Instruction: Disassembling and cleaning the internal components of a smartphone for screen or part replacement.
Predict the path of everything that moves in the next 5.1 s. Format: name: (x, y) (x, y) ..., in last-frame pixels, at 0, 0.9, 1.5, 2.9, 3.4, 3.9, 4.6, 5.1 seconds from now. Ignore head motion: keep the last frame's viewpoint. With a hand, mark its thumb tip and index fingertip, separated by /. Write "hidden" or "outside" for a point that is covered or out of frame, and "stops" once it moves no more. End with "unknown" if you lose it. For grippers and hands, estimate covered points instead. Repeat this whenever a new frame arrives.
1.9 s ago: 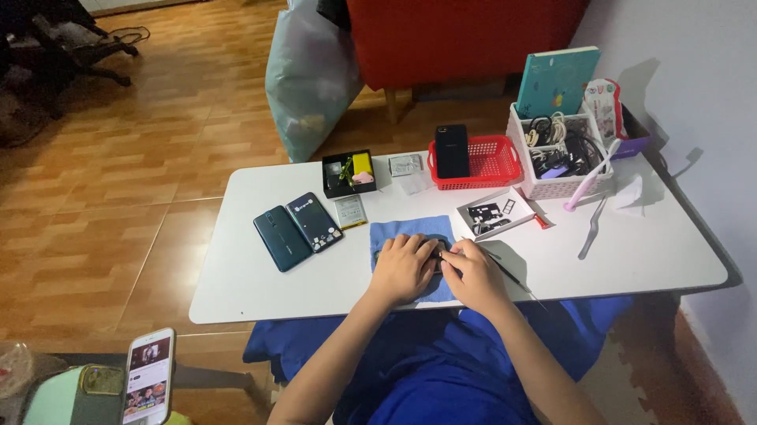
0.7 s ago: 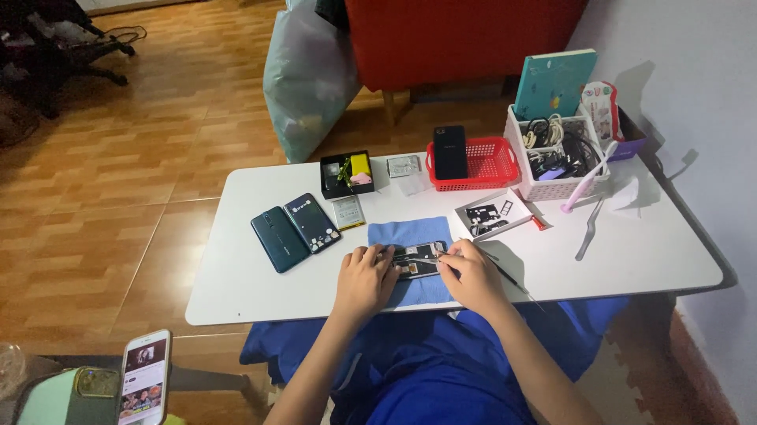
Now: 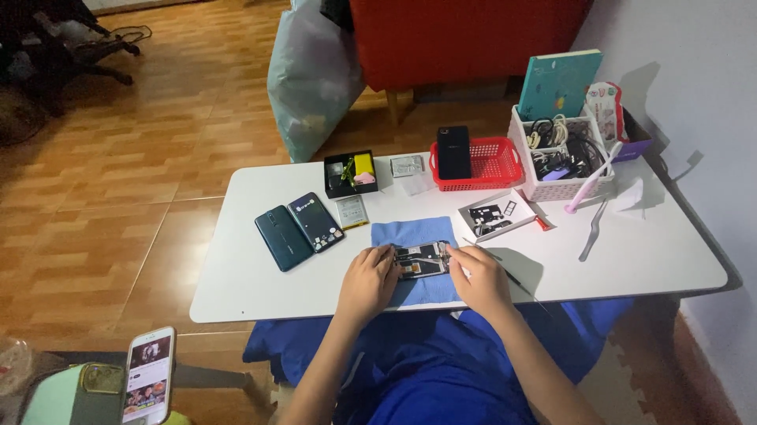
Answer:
thin black pry tool: (518, 284) (535, 260) (537, 244) stops
left hand: (399, 267)/(394, 252) (390, 263)/(384, 247) (397, 282)/(378, 242) (379, 261)/(365, 246) (360, 257)/(360, 251) (360, 256)/(360, 251) (362, 258)/(361, 252) (383, 250)/(381, 244)
right hand: (453, 259)/(442, 251) (537, 261)/(540, 260) (546, 239)/(540, 237) (410, 237)/(403, 236) (384, 248)/(388, 249) (385, 252)/(389, 250) (398, 249)/(397, 248) (400, 247)/(401, 249)

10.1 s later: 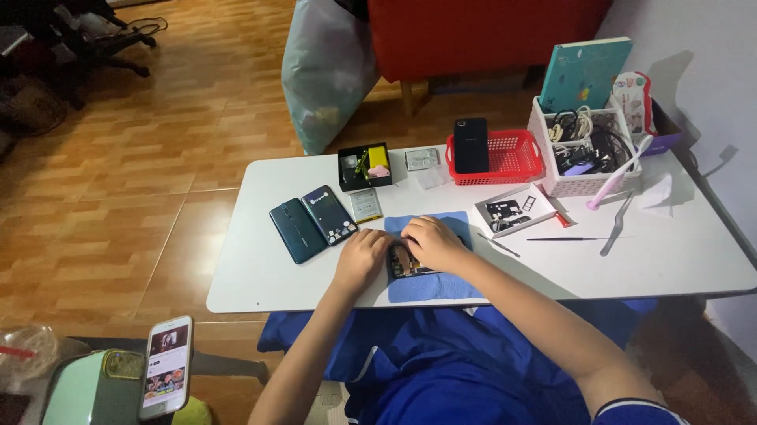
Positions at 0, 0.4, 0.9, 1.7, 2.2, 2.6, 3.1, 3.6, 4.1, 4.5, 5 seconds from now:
left hand: (386, 244)/(390, 242) (376, 264)/(379, 251) (382, 266)/(386, 249) (394, 266)/(393, 249) (401, 269)/(396, 250) (402, 270)/(394, 251) (400, 270)/(393, 250) (405, 273)/(393, 254) (395, 258)/(393, 245) (392, 238)/(391, 234) (396, 240)/(395, 237)
right hand: (407, 239)/(405, 240) (405, 240)/(411, 246) (405, 239)/(411, 249) (401, 244)/(409, 249) (409, 226)/(409, 232) (453, 227)/(442, 224) (461, 237)/(453, 242) stops

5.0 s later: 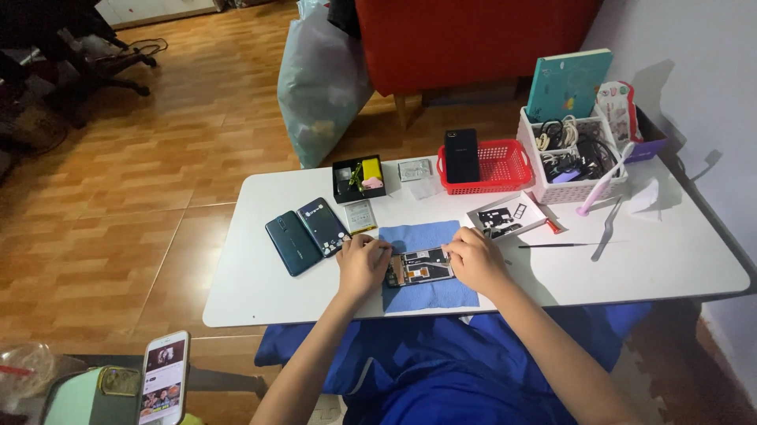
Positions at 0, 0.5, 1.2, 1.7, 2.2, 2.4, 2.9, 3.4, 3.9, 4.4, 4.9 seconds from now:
opened smartphone with exposed internals: (422, 267) (425, 267) (423, 267) (423, 267) (423, 268) (423, 267) (423, 268) (423, 267) (429, 266) (433, 263) (437, 263)
left hand: (388, 251)/(387, 248) (392, 251)/(391, 248) (392, 252)/(389, 249) (390, 253)/(389, 248) (391, 254)/(391, 249) (391, 253)/(390, 247) (392, 247)/(389, 246) (391, 253)/(388, 251) (412, 272)/(419, 255) (428, 278)/(426, 254) (436, 280)/(433, 252)

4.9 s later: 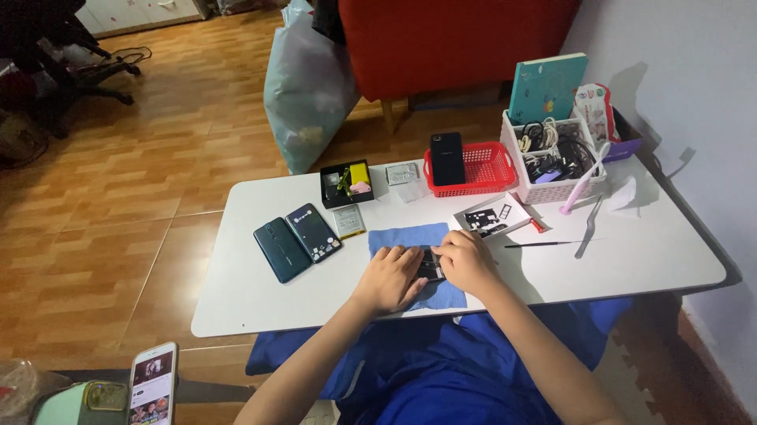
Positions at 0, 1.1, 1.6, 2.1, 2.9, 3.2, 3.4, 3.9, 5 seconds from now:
left hand: (424, 282)/(421, 253) (420, 278)/(412, 254) (404, 278)/(393, 257) (425, 274)/(412, 254) (407, 273)/(401, 254) (404, 271)/(400, 248) (402, 269)/(397, 247) (433, 288)/(431, 268) (444, 286)/(438, 269)
right hand: (447, 253)/(435, 254) (446, 250)/(436, 256) (444, 249)/(435, 254) (446, 251)/(434, 256) (447, 250)/(433, 252) (439, 248)/(433, 244) (435, 255)/(433, 248) (440, 257)/(435, 248) (459, 264)/(451, 260)

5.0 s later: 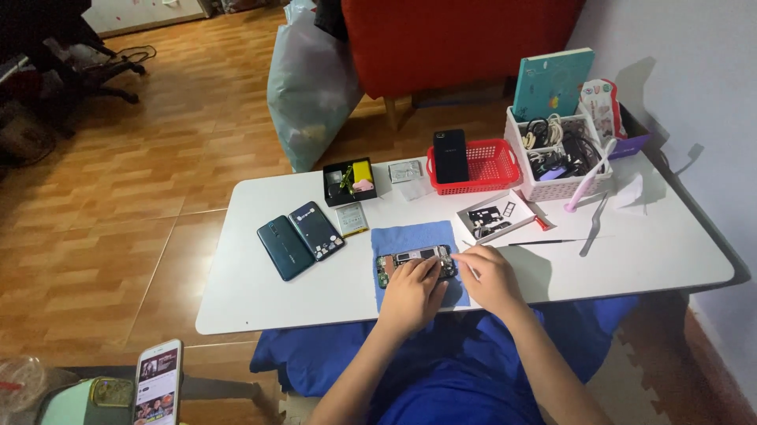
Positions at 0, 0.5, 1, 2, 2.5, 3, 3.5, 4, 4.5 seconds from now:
left hand: (446, 284)/(440, 267) (440, 283)/(436, 264) (440, 283)/(439, 266) (442, 283)/(442, 266) (435, 284)/(438, 277) (436, 280)/(439, 267) (434, 278)/(439, 264) (433, 276)/(440, 260) (426, 254)/(440, 250)
right hand: (461, 262)/(452, 258) (455, 265)/(444, 262) (455, 266)/(444, 263) (456, 277)/(445, 275) (463, 274)/(452, 274) (461, 268)/(450, 265) (456, 273)/(446, 271) (459, 266)/(450, 263) (454, 278)/(448, 273)

